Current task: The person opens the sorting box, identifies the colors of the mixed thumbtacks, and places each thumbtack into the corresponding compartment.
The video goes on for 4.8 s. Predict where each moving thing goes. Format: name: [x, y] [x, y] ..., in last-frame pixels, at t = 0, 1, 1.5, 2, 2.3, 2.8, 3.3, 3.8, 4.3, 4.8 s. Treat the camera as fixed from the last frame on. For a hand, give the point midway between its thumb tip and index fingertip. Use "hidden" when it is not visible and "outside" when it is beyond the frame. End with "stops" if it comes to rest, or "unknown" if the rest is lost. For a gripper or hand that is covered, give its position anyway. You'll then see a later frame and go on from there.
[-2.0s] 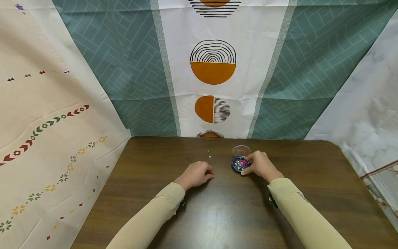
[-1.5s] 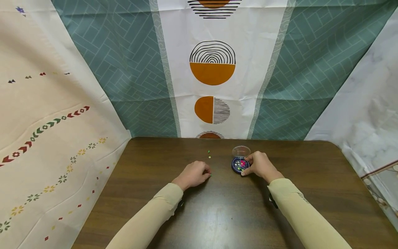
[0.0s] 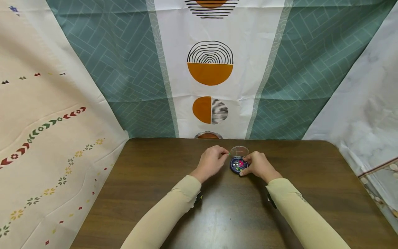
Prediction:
left hand: [227, 155] [236, 166] [236, 166] [222, 161] [207, 156] [201, 152] [205, 151] [205, 152] [203, 154] [197, 155]

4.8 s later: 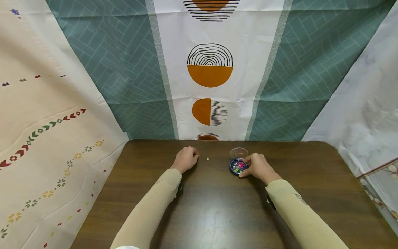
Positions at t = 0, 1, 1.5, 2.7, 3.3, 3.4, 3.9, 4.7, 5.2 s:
green thumbtack: [209, 153] [219, 149] [235, 158] hidden hidden hidden hidden hidden hidden
left hand: [197, 157] [216, 150] [232, 158] [237, 168] [226, 154] [220, 151] [200, 148] [207, 158] [207, 159]

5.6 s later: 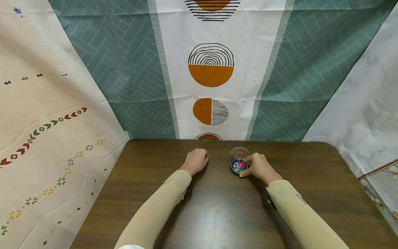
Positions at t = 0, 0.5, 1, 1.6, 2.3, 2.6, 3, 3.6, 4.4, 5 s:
clear hinged lid of round sorting box: [239, 153] [239, 153] [239, 153] [239, 153] [239, 153] [239, 153] [239, 153] [240, 153] [240, 165] [239, 166]
left hand: [206, 159] [209, 153] [219, 150] [235, 157] [239, 166] [236, 163] [230, 148] [233, 150] [236, 162] [236, 167]

